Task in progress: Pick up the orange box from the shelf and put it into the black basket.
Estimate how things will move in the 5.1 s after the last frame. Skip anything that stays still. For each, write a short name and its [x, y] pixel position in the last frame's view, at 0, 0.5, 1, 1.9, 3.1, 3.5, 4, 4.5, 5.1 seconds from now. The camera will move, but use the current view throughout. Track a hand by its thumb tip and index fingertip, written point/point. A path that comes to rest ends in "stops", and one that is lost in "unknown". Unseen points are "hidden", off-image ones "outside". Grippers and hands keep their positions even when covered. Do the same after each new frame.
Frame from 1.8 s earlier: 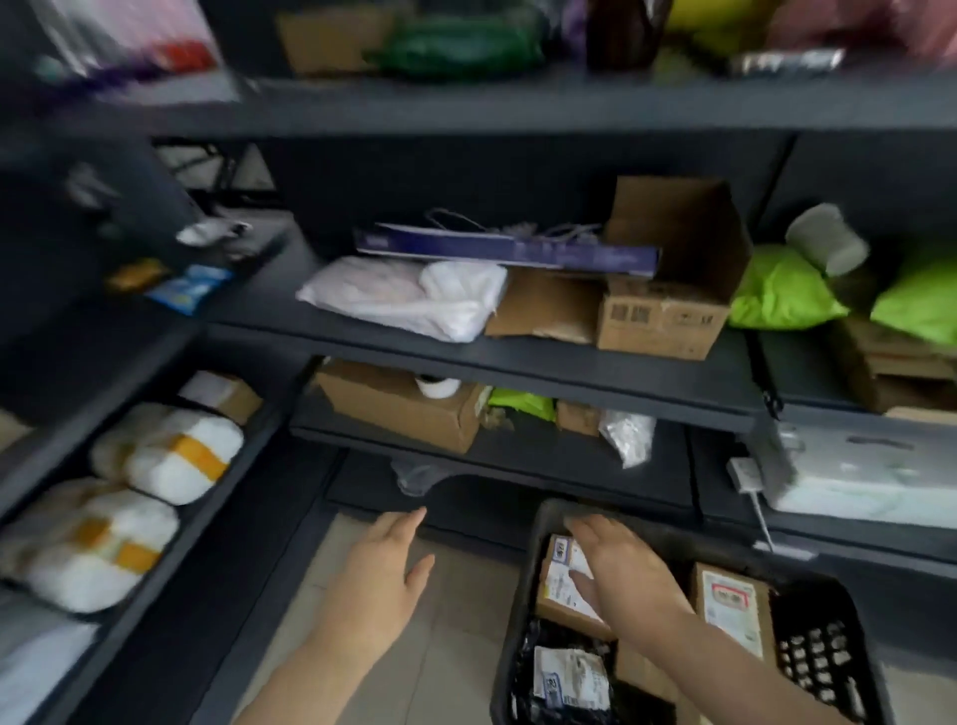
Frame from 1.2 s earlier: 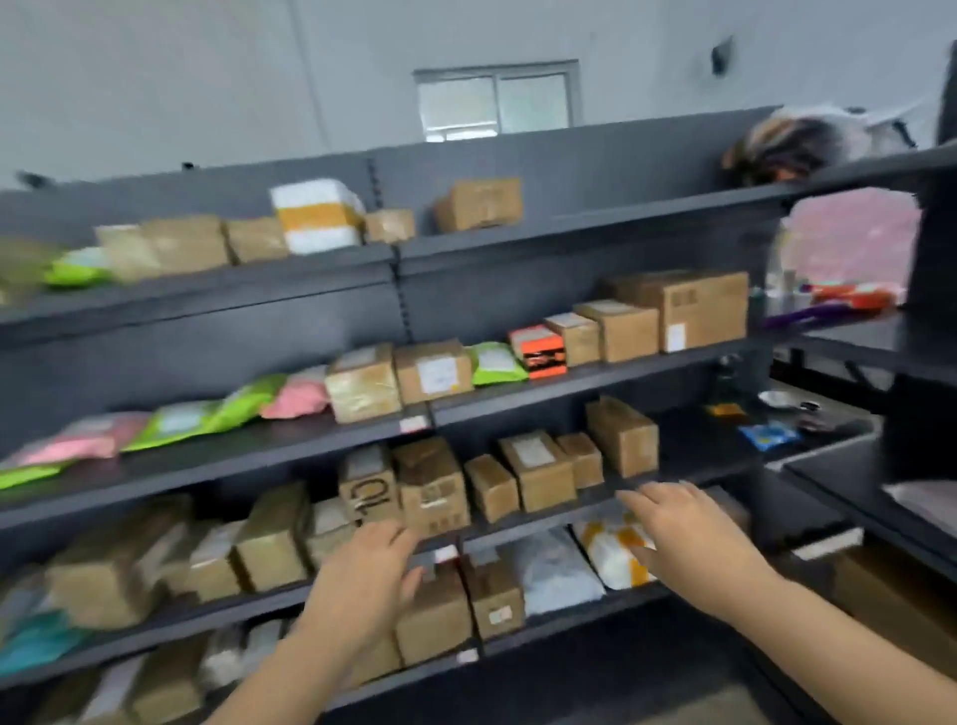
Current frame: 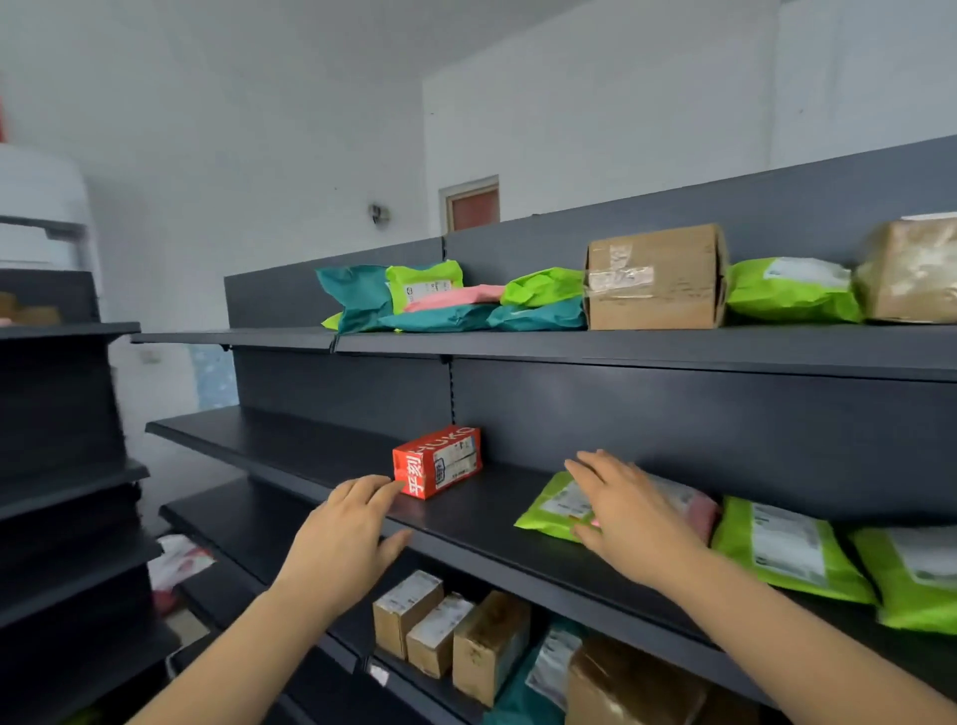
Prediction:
orange box with white label: [437, 460] [437, 460] [428, 450] [465, 433] hidden hidden hidden hidden hidden
left hand: [414, 522]/[405, 467] [408, 463]/[397, 430] [430, 461]/[419, 435] [441, 461]/[460, 458] unknown
right hand: [565, 514]/[561, 447] [502, 473]/[505, 430] [467, 463]/[478, 429] [460, 453]/[493, 431] unknown

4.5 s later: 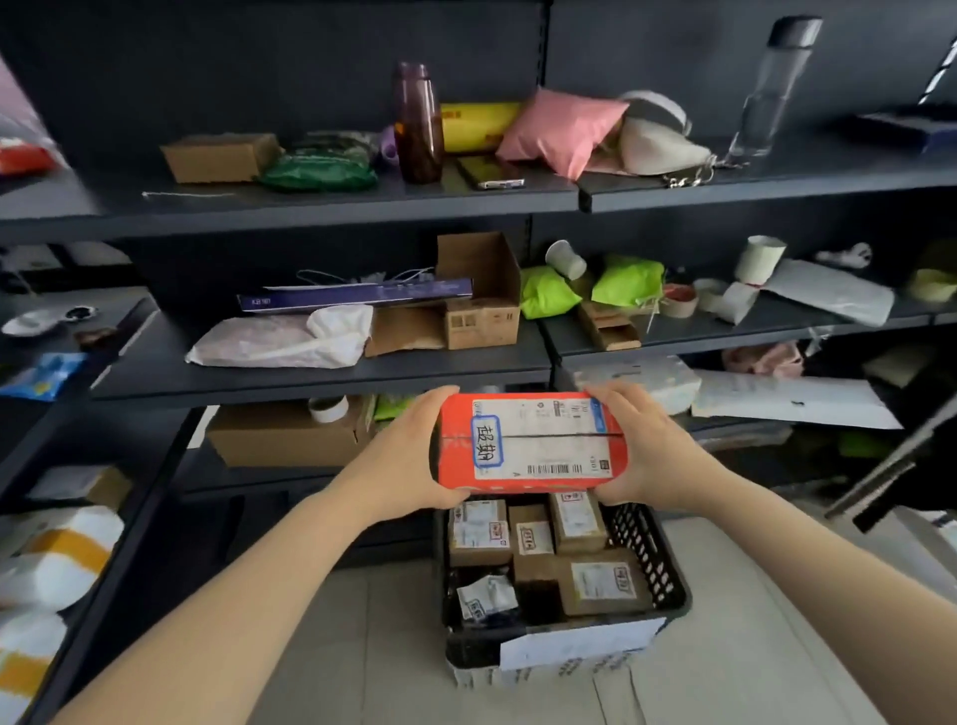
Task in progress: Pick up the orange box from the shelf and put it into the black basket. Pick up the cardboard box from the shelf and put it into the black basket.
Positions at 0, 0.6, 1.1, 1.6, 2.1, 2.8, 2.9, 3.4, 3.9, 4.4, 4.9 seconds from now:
orange box with white label: [531, 442] [525, 505] [502, 594] [488, 604] [489, 605] [487, 591] hidden hidden hidden hidden hidden
left hand: [483, 494]/[469, 390] [496, 533]/[479, 469] [457, 574]/[439, 556] [446, 597]/[434, 573] [445, 592]/[439, 565] outside/[139, 700] outside unknown
right hand: [583, 492]/[582, 383] [557, 538]/[550, 479] [533, 610]/[520, 554] [492, 593]/[504, 569] [493, 600]/[507, 566] [325, 594]/[291, 538] [179, 704]/[118, 625] unknown

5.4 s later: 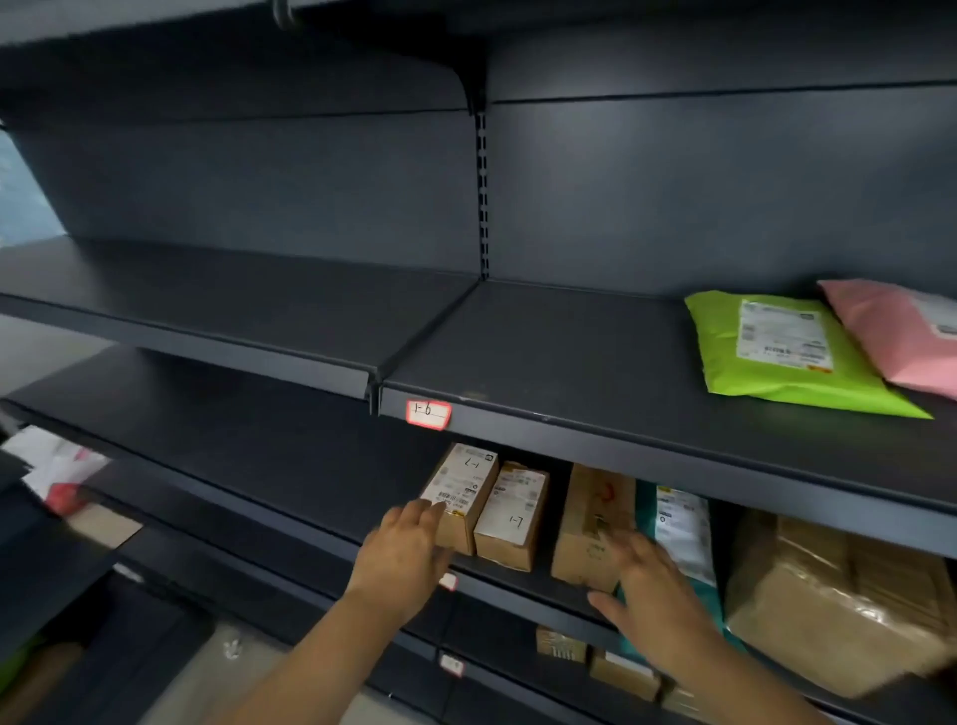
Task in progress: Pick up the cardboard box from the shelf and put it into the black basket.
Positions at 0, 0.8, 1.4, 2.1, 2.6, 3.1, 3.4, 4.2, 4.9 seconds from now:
small cardboard box with red logo: [595, 523] [595, 522] [593, 530] [596, 545] [581, 549] [580, 538] stops
large taped cardboard box marked 1-7: [837, 601] [837, 601] [837, 601] [837, 601] [837, 601] [841, 609] [841, 606] [818, 609] [825, 633]
left hand: [455, 544]/[446, 494] [467, 516]/[468, 482] [586, 528]/[561, 505] [587, 556]/[567, 523] [595, 616]/[596, 567] [632, 590]/[643, 552] [809, 598]/[790, 527] [815, 577]/[760, 558] [808, 644]/[765, 600]
right hand: [585, 583]/[595, 515] [551, 518]/[630, 491] [545, 633]/[604, 524] [672, 615]/[680, 563] [658, 648]/[672, 588] [902, 643]/[945, 652] [946, 641]/outside [867, 685]/[824, 609] [928, 659]/[908, 626]

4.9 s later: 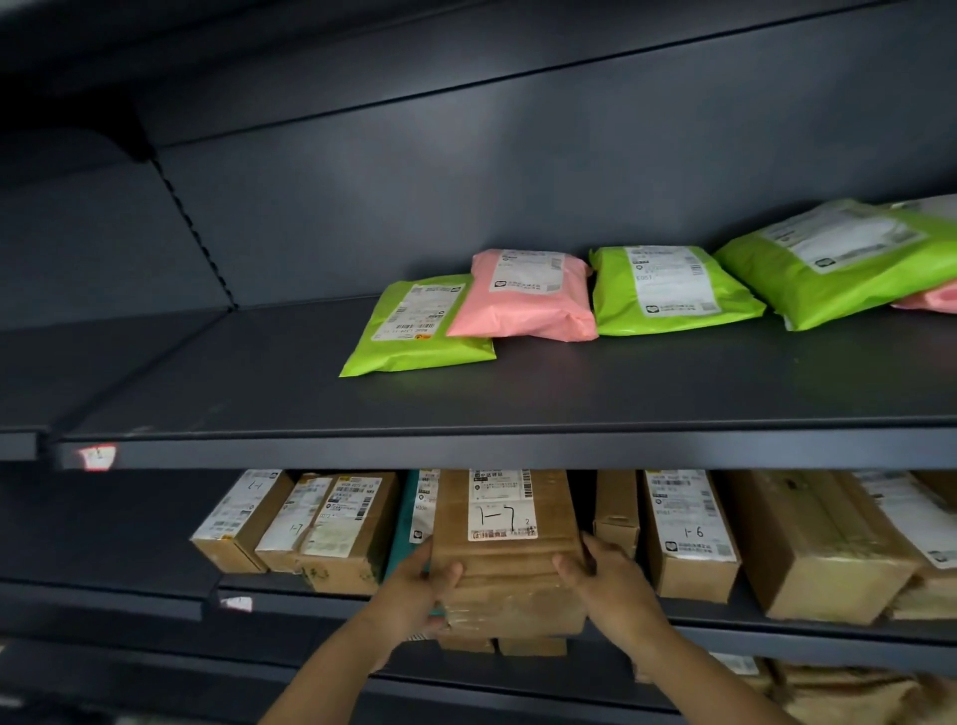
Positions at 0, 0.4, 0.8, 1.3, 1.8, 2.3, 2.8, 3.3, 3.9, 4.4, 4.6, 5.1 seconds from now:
small cardboard box with red-bordered sticker: [616, 508] [616, 508] [616, 508] [609, 509] [603, 511] [635, 568] [633, 573] [651, 581] [740, 588] [607, 555] [604, 550] [593, 557]
large taped cardboard box marked 1-7: [505, 550] [531, 535] [521, 527] stops
narrow cardboard box marked 1-6: [689, 532] [689, 532] [689, 532] [689, 532] [689, 532] [689, 532] [689, 532] [689, 532] [689, 532] [689, 532] [689, 532] [636, 531]
long taped cardboard box marked 8: [819, 543] [819, 543] [819, 543] [819, 543] [819, 543] [819, 543] [819, 543] [819, 543] [819, 543] [812, 533] [799, 534] [729, 540]
left hand: [464, 564]/[455, 538] [490, 536]/[479, 481] [518, 536]/[510, 484] [501, 541]/[500, 490] [513, 546]/[512, 496] [514, 548]/[510, 497] [512, 548]/[510, 497] [513, 543]/[510, 491] [698, 539]/[676, 526] [580, 504]/[554, 496] [570, 495]/[558, 499] [559, 491]/[547, 498]
right hand: [550, 547]/[563, 525] [570, 542]/[586, 508] [619, 542]/[616, 487] [592, 538]/[597, 518] [592, 541]/[619, 510] [627, 719]/[624, 603] [610, 618]/[635, 561] [635, 616]/[676, 566] [729, 674]/[761, 549] [787, 545]/[890, 512] [773, 548]/[873, 512] [698, 567]/[775, 511]

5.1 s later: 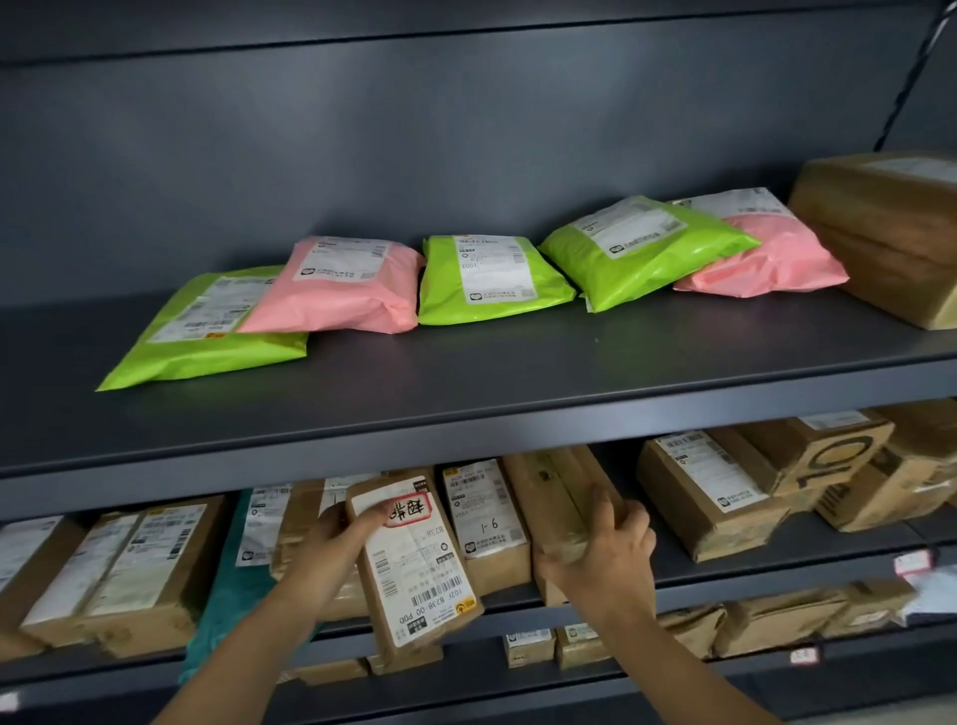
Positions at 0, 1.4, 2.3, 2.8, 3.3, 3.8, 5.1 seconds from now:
small cardboard box with red-bordered sticker: [414, 562] [446, 567] outside hidden hidden hidden outside
left hand: [387, 495]/[380, 505] [433, 510]/[413, 504] unknown
right hand: [534, 549]/[599, 483] [569, 579]/[579, 518] outside unknown

